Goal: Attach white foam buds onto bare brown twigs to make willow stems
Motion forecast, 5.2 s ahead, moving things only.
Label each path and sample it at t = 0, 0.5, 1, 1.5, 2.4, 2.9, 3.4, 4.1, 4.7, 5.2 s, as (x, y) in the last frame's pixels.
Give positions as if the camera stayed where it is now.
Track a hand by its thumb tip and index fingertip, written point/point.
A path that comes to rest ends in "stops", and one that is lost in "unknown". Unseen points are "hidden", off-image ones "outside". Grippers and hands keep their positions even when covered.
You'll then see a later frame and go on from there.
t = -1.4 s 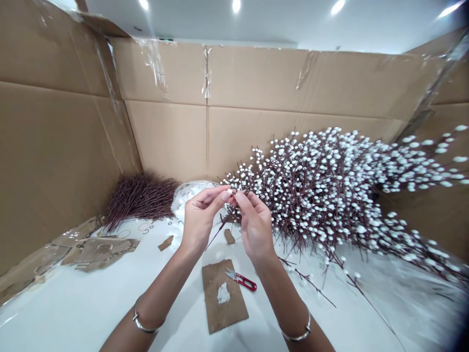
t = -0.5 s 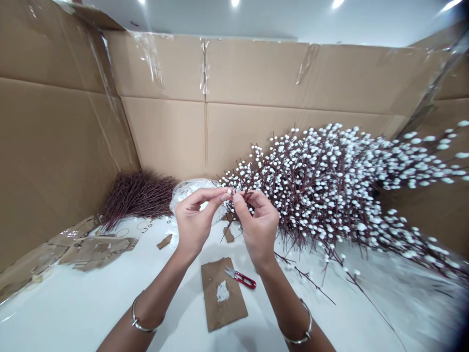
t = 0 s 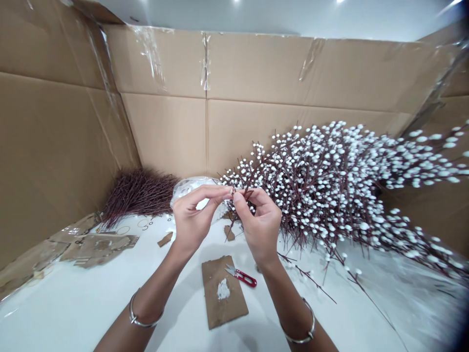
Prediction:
brown branching twig: (239, 203) (238, 201) (239, 200) (233, 204) (233, 212) (234, 211) (235, 209) stops
left hand: (226, 194)/(232, 191) (227, 195)/(231, 194) (197, 188)/(198, 188) (200, 197)/(199, 198) (226, 189)/(226, 187) (227, 186)/(226, 186) (228, 186)/(228, 190) (227, 186)/(226, 188) (228, 188)/(226, 186) (229, 191)/(227, 188)

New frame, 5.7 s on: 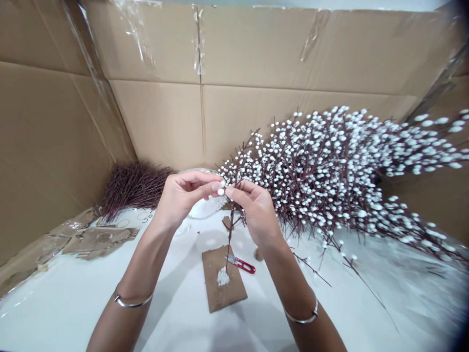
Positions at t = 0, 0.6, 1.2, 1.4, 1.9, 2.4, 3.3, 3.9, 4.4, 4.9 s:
brown branching twig: (234, 194) (232, 188) (229, 187) (233, 186) (243, 195) (242, 165) (260, 162) (251, 166) (242, 163) (239, 165)
white foam bud: (223, 184) (221, 187) (219, 189) (224, 184) (247, 171) hidden hidden hidden hidden hidden
white foam bud: (221, 192) (219, 194) (217, 195) (221, 188) (242, 174) hidden hidden hidden hidden hidden
white foam bud: hidden hidden hidden hidden hidden hidden hidden hidden (212, 176) (223, 177)
left hand: (222, 184)/(221, 182) (222, 190)/(217, 188) (221, 191)/(217, 188) (216, 177)/(223, 182) (242, 217)/(237, 225) (240, 204)/(237, 218) (203, 198)/(203, 197) (193, 201)/(195, 199) (212, 173)/(207, 171) (222, 178)/(215, 175)
right hand: (227, 188)/(228, 195) (224, 189)/(228, 197) (221, 190)/(225, 197) (226, 186)/(228, 192) (250, 174)/(246, 177) (248, 174)/(238, 177) (250, 172)/(245, 170) (245, 175)/(238, 179) (235, 180)/(230, 184) (232, 182)/(231, 186)

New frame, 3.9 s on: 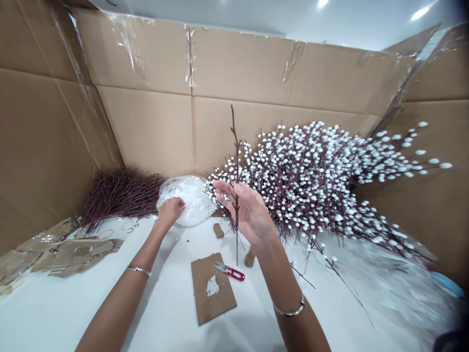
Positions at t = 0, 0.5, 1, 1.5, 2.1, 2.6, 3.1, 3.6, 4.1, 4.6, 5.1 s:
brown branching twig: (237, 176) (230, 173) (227, 175) (227, 176) (227, 175) (226, 172) (224, 171) (223, 174) (250, 170) (233, 166) (218, 157)
white foam bud: hidden hidden hidden hidden hidden hidden hidden hidden hidden (225, 158) (209, 148)
white foam bud: hidden hidden hidden hidden hidden hidden hidden hidden hidden (220, 161) (204, 152)
white foam bud: hidden (202, 185) (212, 186) (215, 188) (215, 191) (213, 191) (214, 192) (216, 192) (242, 181) (242, 169) (227, 160)
left hand: (182, 208)/(185, 206) (201, 182)/(197, 179) (211, 187)/(204, 184) (214, 190)/(206, 189) (215, 194)/(209, 195) (214, 194)/(207, 196) (215, 195)/(207, 196) (217, 195)/(209, 196) (234, 213)/(242, 216) (234, 205)/(229, 211) (222, 197)/(218, 202)
right hand: (232, 185)/(226, 188) (223, 190)/(219, 193) (221, 191)/(220, 194) (221, 192)/(224, 197) (223, 195)/(225, 199) (221, 195)/(223, 199) (221, 195)/(222, 198) (221, 194)/(223, 198) (246, 181)/(235, 186) (254, 179)/(233, 171) (247, 185)/(242, 162)

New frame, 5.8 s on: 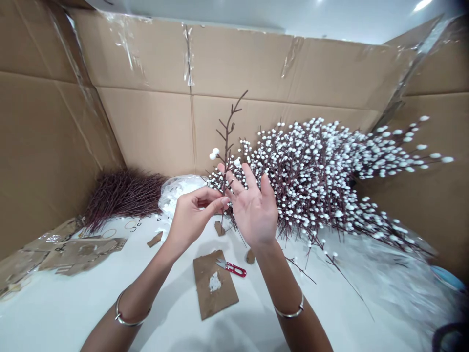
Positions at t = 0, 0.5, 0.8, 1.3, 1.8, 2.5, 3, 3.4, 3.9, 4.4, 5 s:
brown branching twig: (226, 158) (211, 152) (224, 158) (206, 166) (197, 176) (212, 169) (219, 169) (219, 169) (218, 167) stops
white foam bud: (216, 151) (199, 146) (213, 158) (198, 169) (189, 176) hidden hidden hidden hidden hidden hidden
white foam bud: (213, 155) (197, 152) (210, 163) (196, 175) (188, 181) hidden hidden hidden hidden hidden hidden
white foam bud: (237, 162) (222, 155) (233, 168) (219, 174) (205, 180) hidden hidden hidden hidden hidden hidden
left hand: (229, 199)/(225, 204) (218, 190)/(215, 195) (230, 202)/(227, 206) (183, 202)/(184, 202) (183, 199)/(184, 196) (212, 185)/(204, 182) (214, 187)/(206, 184) (216, 189)/(206, 187) stops
right hand: (267, 172)/(245, 162) (258, 174)/(231, 165) (222, 184)/(212, 178) (216, 190)/(211, 191) (211, 193)/(204, 194) (217, 191)/(215, 198) (221, 192)/(221, 201) stops

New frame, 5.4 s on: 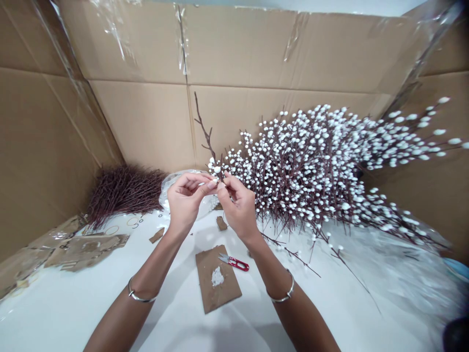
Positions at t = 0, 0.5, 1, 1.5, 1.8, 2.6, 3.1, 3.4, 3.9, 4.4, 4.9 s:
brown branching twig: (215, 159) (231, 157) (232, 157) (230, 155) (232, 150) (227, 147) (217, 150) (213, 152) stops
left hand: (216, 184)/(208, 183) (224, 186)/(223, 189) (243, 202)/(242, 205) (230, 190)/(233, 195) (230, 192)/(233, 199) (187, 194)/(187, 194) (214, 181)/(209, 174) (216, 181)/(211, 176) stops
right hand: (220, 185)/(221, 197) (229, 177)/(224, 183) (230, 176)/(225, 180) (230, 173)/(227, 174) (229, 175)/(228, 175) (230, 178)/(229, 179) (225, 182)/(225, 182) (223, 183)/(225, 183) (224, 184)/(225, 186) (224, 182)/(222, 184) (223, 182)/(221, 184)

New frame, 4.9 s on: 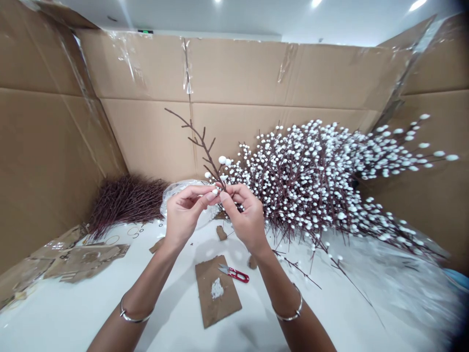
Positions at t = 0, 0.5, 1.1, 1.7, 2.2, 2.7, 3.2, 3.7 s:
brown branching twig: (213, 166) (217, 167) (228, 172) (221, 170) (199, 210) (193, 211) stops
clear plastic sheet: (403, 288) (403, 288) (403, 288) (403, 288) (403, 288) (403, 288) (447, 292) hidden
left hand: (215, 193)/(213, 189) (215, 191)/(216, 184) (233, 209)/(235, 216) (225, 204)/(226, 210) (196, 239)/(194, 241) (191, 244)/(190, 243) stops
right hand: (222, 193)/(221, 195) (223, 192)/(221, 193) (228, 189)/(227, 187) (246, 180)/(249, 187) (268, 215)/(267, 224) (361, 259)/(367, 249) (444, 244)/(437, 243) unknown

